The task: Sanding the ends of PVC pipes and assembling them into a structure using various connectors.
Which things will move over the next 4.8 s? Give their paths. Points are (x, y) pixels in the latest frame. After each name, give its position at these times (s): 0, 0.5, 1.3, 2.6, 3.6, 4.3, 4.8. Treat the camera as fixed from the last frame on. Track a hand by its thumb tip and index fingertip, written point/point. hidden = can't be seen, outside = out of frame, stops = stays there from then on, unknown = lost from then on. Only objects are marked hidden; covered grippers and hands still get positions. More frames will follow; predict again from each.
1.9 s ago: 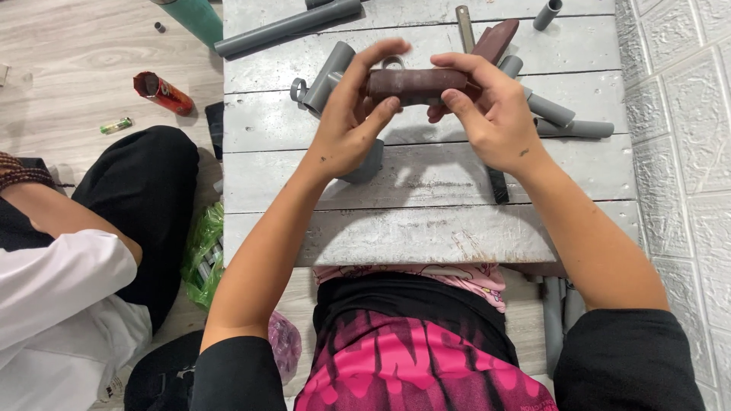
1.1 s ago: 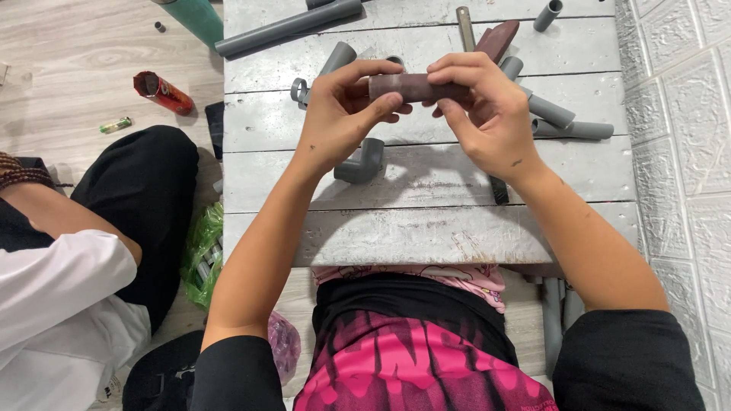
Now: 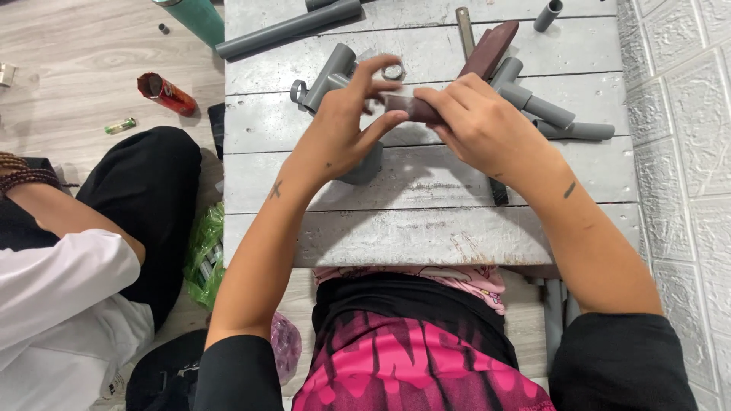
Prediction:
rolled maroon sandpaper: (423, 110) (440, 88) (447, 100) (442, 171) (468, 109) (444, 145) (444, 115)
gray PVC elbow connector: (365, 169) (381, 161) (363, 190) (389, 143) (383, 106) (371, 88) (383, 114)
left hand: (406, 118)/(396, 61) (378, 180)/(388, 142) (338, 195)/(361, 175) (373, 156)/(404, 120) (380, 115)/(390, 59) (377, 107)/(362, 37) (395, 137)/(406, 95)
right hand: (440, 124)/(418, 91) (458, 108)/(436, 55) (444, 112)/(434, 80) (425, 171)/(407, 135) (450, 142)/(422, 99) (435, 175)/(405, 121) (431, 133)/(429, 100)

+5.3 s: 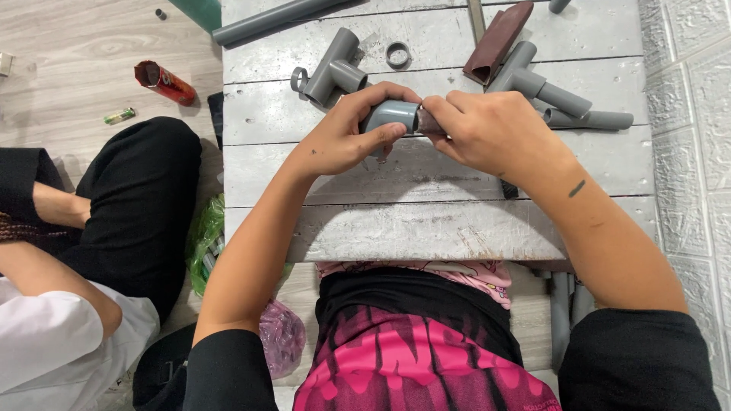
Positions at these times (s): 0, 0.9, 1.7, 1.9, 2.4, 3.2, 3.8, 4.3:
rolled maroon sandpaper: (432, 120) (430, 122) (453, 121) (440, 124) (434, 120) (423, 112) (419, 141) (432, 153)
gray PVC elbow connector: (389, 118) (391, 117) (371, 128) (373, 137) (383, 154) (375, 155) stops
left hand: (403, 127)/(418, 104) (400, 129)/(409, 76) (385, 116)/(398, 105) (389, 130)/(400, 128) (387, 113)/(396, 91) (410, 117)/(407, 96) (414, 126)/(413, 96) (407, 124)/(416, 107)
right hand: (430, 127)/(435, 106) (420, 132)/(437, 108) (432, 140)/(431, 118) (429, 139)/(432, 94) (437, 137)/(432, 94) (433, 126)/(432, 88) (446, 118)/(429, 95) (441, 112)/(430, 121)

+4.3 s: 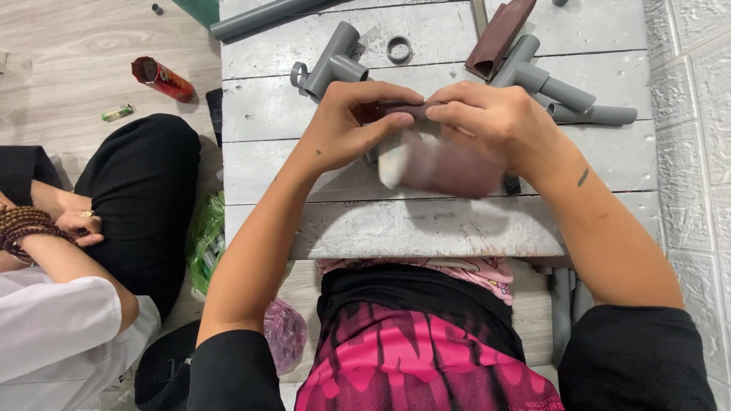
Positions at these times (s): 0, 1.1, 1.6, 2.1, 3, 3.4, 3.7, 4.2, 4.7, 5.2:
rolled maroon sandpaper: (434, 148) (422, 102) (422, 96) (422, 87) (427, 105) (415, 117) (410, 133) (413, 119) (410, 127) (402, 132)
gray PVC elbow connector: (376, 150) (376, 150) (376, 150) (376, 150) (376, 150) (367, 141) (369, 145) (377, 116) (378, 122) (370, 127)
left hand: (408, 118)/(418, 101) (401, 117)/(406, 86) (400, 111)/(405, 80) (394, 125)/(378, 23) (409, 121)/(415, 86) (371, 158)/(394, 120) (355, 164)/(376, 138) (394, 138)/(403, 100) (397, 142)/(404, 107) (390, 145)/(392, 124)
right hand: (443, 106)/(432, 116) (441, 117)/(430, 103) (445, 115)/(430, 98) (442, 103)/(425, 67) (422, 124)/(414, 100) (427, 131)/(414, 88) (423, 138)/(410, 114) (417, 124)/(410, 93) (417, 130)/(418, 108) (409, 130)/(406, 107)

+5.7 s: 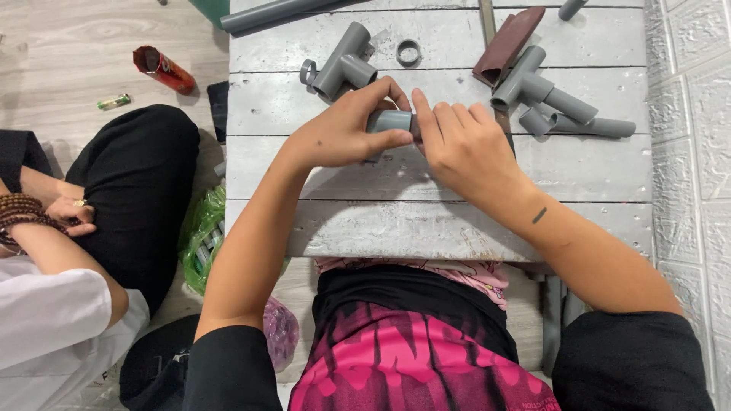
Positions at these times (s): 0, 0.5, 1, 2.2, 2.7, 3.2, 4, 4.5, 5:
rolled maroon sandpaper: (417, 127) (433, 66) (435, 78) (455, 98) (445, 118) (429, 121) (423, 148) (484, 115) (499, 161)
gray PVC elbow connector: (387, 122) (366, 82) (366, 85) (392, 101) (386, 71) (359, 85) (401, 80) (408, 119) (419, 160)
left hand: (410, 138)/(404, 114) (402, 109)/(389, 66) (402, 113)/(394, 65) (410, 120)/(422, 77) (383, 77)/(372, 7) (375, 36)/(371, 72) (452, 51)/(415, 80) (423, 136)/(431, 83) (435, 178)/(451, 132)
right hand: (418, 123)/(411, 87) (462, 106)/(499, 73) (461, 103)/(490, 81) (441, 105)/(437, 123) (422, 133)/(423, 114) (410, 125)/(403, 115) (418, 148)/(439, 136) (472, 115)/(473, 162) (477, 160)/(488, 179)

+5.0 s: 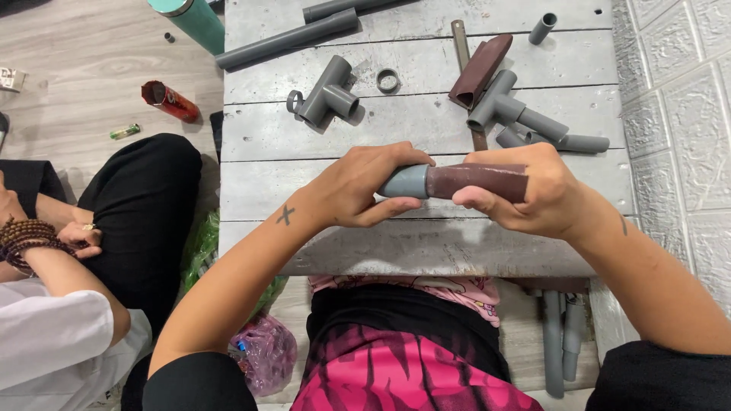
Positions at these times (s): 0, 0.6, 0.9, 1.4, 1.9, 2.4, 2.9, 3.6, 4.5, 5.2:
rolled maroon sandpaper: (475, 182) (472, 183) (454, 233) (461, 152) (453, 141) (436, 202) (459, 162) (437, 203) (432, 175) (422, 204)
gray PVC elbow connector: (401, 183) (394, 185) (393, 206) (391, 144) (396, 151) (387, 176) (394, 160) (394, 178) (389, 149) (389, 170)
left hand: (419, 199)/(432, 156) (409, 205)/(420, 161) (409, 186)/(413, 214) (414, 154)/(426, 136) (416, 163)/(419, 118) (404, 164)/(420, 180) (414, 168)/(413, 144) (416, 138)/(404, 181) (396, 102)/(380, 168) (398, 136)/(377, 179)
right hand: (454, 181)/(468, 198) (453, 185)/(473, 218) (442, 229)/(466, 223) (435, 154)/(448, 169) (441, 136)/(452, 183) (430, 198)/(446, 195) (448, 161)/(465, 202) (430, 195)/(452, 197) (412, 177)/(436, 188) (423, 204)/(445, 209)

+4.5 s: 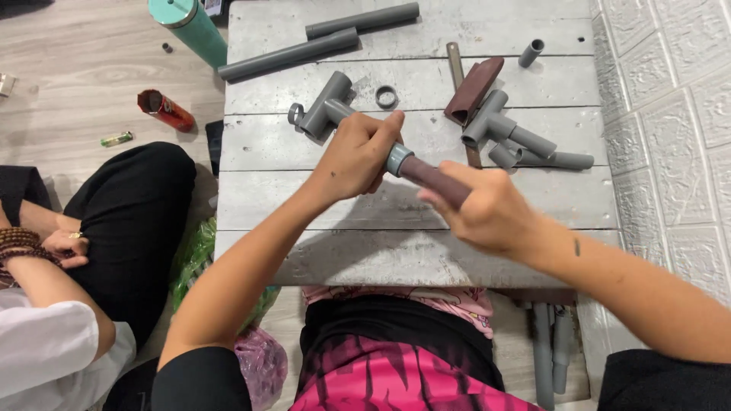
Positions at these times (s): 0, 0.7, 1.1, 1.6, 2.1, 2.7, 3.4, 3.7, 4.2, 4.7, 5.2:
rolled maroon sandpaper: (435, 183) (422, 210) (402, 229) (423, 213) (427, 204) (435, 210) (413, 235) (405, 233) (441, 197) (418, 287) (432, 219)
gray PVC elbow connector: (393, 156) (391, 177) (383, 195) (393, 177) (391, 182) (398, 181) (388, 206) (383, 197) (391, 210) (362, 251) (372, 225)
left hand: (401, 111)/(384, 174) (400, 144)/(379, 185) (384, 166)/(369, 188) (398, 129)/(370, 181) (376, 169)/(381, 165) (400, 134)/(391, 187) (402, 169)/(378, 210) (400, 163)/(382, 196) (380, 202)/(406, 178) (393, 258)/(380, 274) (366, 256)/(376, 201)
right hand: (416, 184)/(438, 195) (423, 210)/(444, 216) (428, 237)/(437, 241) (404, 218)/(429, 230) (439, 193)/(433, 227) (417, 208)/(437, 220) (409, 231)/(423, 235) (415, 236)/(414, 227) (440, 190)/(446, 238) (444, 279)/(432, 270) (424, 218)/(444, 266)

